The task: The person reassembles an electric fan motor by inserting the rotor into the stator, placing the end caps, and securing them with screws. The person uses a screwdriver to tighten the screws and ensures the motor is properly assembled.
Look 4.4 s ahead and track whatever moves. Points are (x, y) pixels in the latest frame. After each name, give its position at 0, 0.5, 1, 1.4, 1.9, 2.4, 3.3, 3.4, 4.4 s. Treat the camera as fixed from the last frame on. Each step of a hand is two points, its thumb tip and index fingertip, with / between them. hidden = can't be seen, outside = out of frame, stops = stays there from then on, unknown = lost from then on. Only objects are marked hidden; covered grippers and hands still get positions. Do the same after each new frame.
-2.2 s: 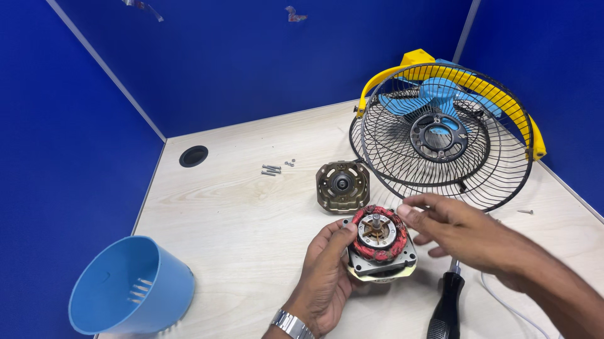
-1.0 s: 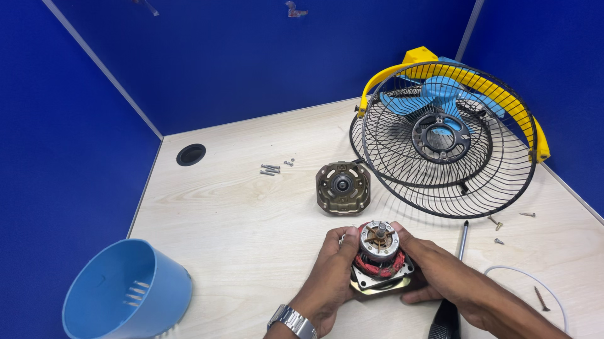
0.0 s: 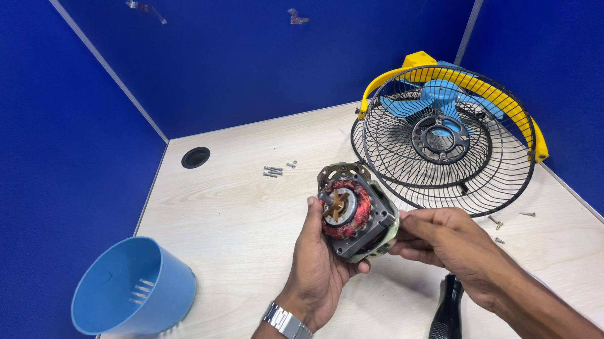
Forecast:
motor stator with red windings and front housing: (362, 220) (372, 223) (386, 234) (370, 229) (364, 224) (349, 256) (351, 268) stops
silver rotor with shaft: (340, 205) (331, 199) (355, 211) (450, 107) (444, 148) (436, 165) (415, 181) (415, 179) (390, 163)
metal motor end cap with bracket: (342, 174) (342, 174) (342, 174) (342, 174) (342, 174) (342, 174) (342, 174) (342, 174) (362, 135)
left hand: (312, 199)/(361, 208) (323, 199)/(367, 213) (337, 211)/(364, 216) (330, 203)/(352, 214) (326, 195)/(343, 202) (321, 224)/(335, 235) (320, 199)/(303, 193) (332, 185)/(308, 172) (347, 151)/(350, 117)
right hand: (404, 211)/(392, 236) (407, 191)/(394, 198) (347, 249)/(357, 192) (466, 112)/(435, 104) (448, 156)/(431, 133) (428, 171)/(422, 157) (404, 190)/(405, 170) (407, 191)/(406, 174) (397, 153)/(377, 169)

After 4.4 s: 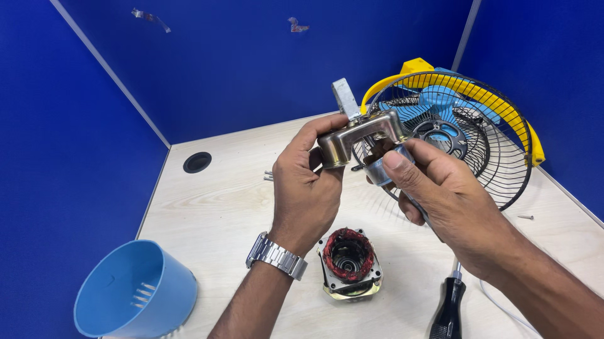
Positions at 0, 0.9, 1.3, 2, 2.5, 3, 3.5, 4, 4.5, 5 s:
motor stator with red windings and front housing: (350, 264) (350, 264) (350, 264) (350, 264) (350, 264) (350, 264) (350, 264) (350, 264) (350, 264) (357, 286)
silver rotor with shaft: (388, 165) (378, 174) (380, 172) (386, 163) (354, 175) (346, 230) hidden hidden hidden hidden
metal motor end cap with bracket: (361, 135) (360, 132) (365, 134) (381, 136) (349, 147) (332, 188) (335, 212) (337, 216) (341, 231) (348, 244)
left hand: (347, 153)/(349, 121) (346, 153)/(349, 156) (352, 156)/(352, 155) (375, 173)/(365, 151) (345, 146)/(338, 142) (356, 196)/(334, 180) (360, 228)/(335, 208) (365, 238)/(337, 214) (372, 262)/(338, 222) (366, 260)/(352, 229)
right hand: (395, 155)/(376, 171) (389, 159)/(366, 178) (396, 150)/(375, 187) (400, 150)/(384, 168) (351, 194)/(346, 175) (342, 227)/(340, 222) (343, 249)/(355, 247) (346, 250)/(362, 243) (365, 266)/(365, 246) (378, 213)/(375, 259)

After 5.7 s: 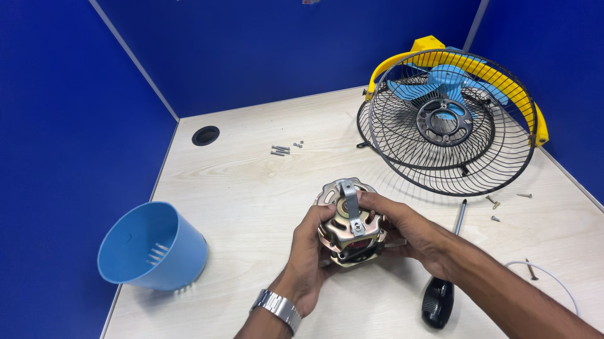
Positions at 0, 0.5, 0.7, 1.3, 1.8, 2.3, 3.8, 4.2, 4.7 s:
motor stator with red windings and front housing: (354, 249) (346, 240) (347, 240) (350, 215) (355, 142) (346, 163) (342, 193) (341, 188) (339, 183)
silver rotor with shaft: hidden hidden hidden hidden hidden (338, 140) (339, 190) (340, 191) (335, 185)
metal motor end cap with bracket: (350, 213) (344, 198) (346, 199) (352, 202) (354, 184) (351, 209) (339, 245) hidden hidden
left hand: (325, 209)/(341, 217) (320, 192)/(332, 203) (324, 195)/(327, 202) (334, 199)/(324, 186) (341, 207)/(322, 151) (353, 237)/(339, 162) (350, 253)/(323, 178) (361, 241)/(335, 176) (359, 234)/(331, 174)
right hand: (368, 196)/(365, 223) (361, 184)/(354, 208) (360, 182)/(355, 204) (368, 186)/(366, 184) (370, 200)/(359, 165) (361, 243)/(354, 155) (361, 248)/(344, 180) (365, 246)/(350, 171) (362, 239)/(357, 168)

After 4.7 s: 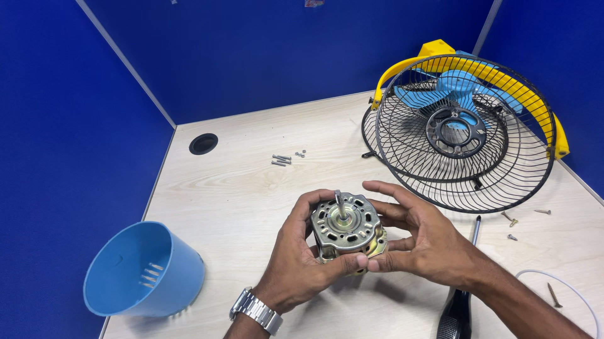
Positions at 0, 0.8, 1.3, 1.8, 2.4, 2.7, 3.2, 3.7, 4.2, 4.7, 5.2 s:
motor stator with red windings and front housing: (348, 233) (352, 236) (357, 242) (358, 241) (357, 241) (357, 241) (356, 245) (302, 224) (299, 221) (298, 221) (306, 220)
silver rotor with shaft: (342, 208) (346, 213) (349, 219) (351, 217) (351, 219) (350, 217) (351, 223) (293, 203) (286, 198) (286, 197) (293, 195)
long silver screw: (284, 161) (284, 161) (284, 161) (284, 161) (284, 161) (284, 161) (284, 161) (284, 161) (301, 169) (330, 189) (337, 215)
left hand: (367, 266)/(337, 196) (365, 271)/(343, 199) (378, 277)/(354, 208) (378, 278)/(354, 207) (378, 281)/(353, 210) (377, 278)/(352, 209) (373, 281)/(348, 213) (323, 253)/(295, 199) (319, 248)/(292, 197) (320, 250)/(291, 196) (325, 249)/(297, 196)
right hand: (371, 268)/(365, 188) (385, 269)/(375, 182) (388, 269)/(374, 186) (387, 272)/(374, 187) (450, 247)/(451, 235) (500, 245)/(504, 243) (339, 206)/(326, 184) (294, 185)/(281, 165) (296, 179)/(293, 170) (339, 191)/(336, 182) (342, 198)/(333, 215)

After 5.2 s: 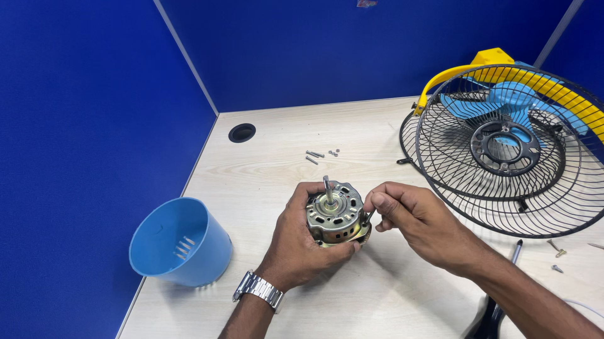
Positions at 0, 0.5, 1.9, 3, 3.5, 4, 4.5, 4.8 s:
motor stator with red windings and front housing: (337, 217) (336, 215) (331, 217) (337, 210) (339, 209) (334, 215) (325, 225) (328, 231)
silver rotor with shaft: (327, 190) (326, 188) (315, 186) (327, 182) (325, 178) (306, 188) hidden hidden
metal motor end cap with bracket: hidden hidden (344, 247) (341, 234) (342, 233) (348, 236) (348, 240) (353, 243)
long silver screw: (369, 216) hidden hidden (361, 216) (356, 216) hidden hidden hidden
left hand: (354, 248)/(330, 192) (354, 245)/(330, 191) (347, 234)/(331, 201) (352, 232)/(324, 176) (356, 217)/(348, 206) (357, 219)/(346, 212) (351, 214)/(334, 219) (352, 216)/(330, 221)
right hand: (376, 199)/(365, 216) (359, 208)/(371, 217) (377, 209)/(365, 217) (371, 231)/(355, 202) (364, 227)/(351, 204) (351, 178)/(349, 162) (338, 168)/(340, 154) (338, 165)/(344, 161)

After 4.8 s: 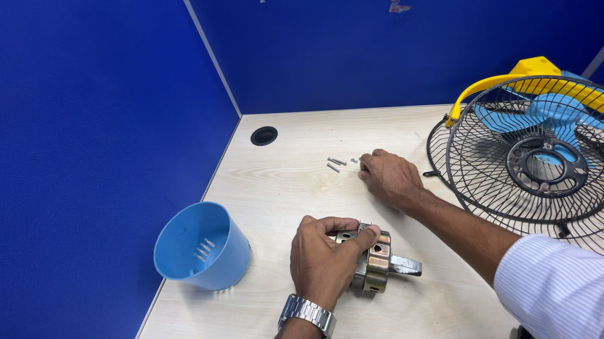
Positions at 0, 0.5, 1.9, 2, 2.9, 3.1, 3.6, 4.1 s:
motor stator with red windings and front housing: (351, 247) (362, 259) (350, 251) (352, 251) (361, 252) stops
metal motor end cap with bracket: (377, 261) (388, 259) (376, 265) (378, 267) (392, 274) stops
left hand: (378, 234)/(353, 235) (378, 226)/(355, 233) (371, 232)/(357, 230) (374, 234)/(359, 231) (382, 236)/(362, 242) stops
right hand: (361, 175)/(367, 171) (426, 219)/(424, 211) (382, 229)/(380, 241) (384, 231)/(381, 237) (390, 232)/(390, 242) (389, 233)/(389, 243) (385, 230)/(388, 245) (390, 232)/(387, 241)

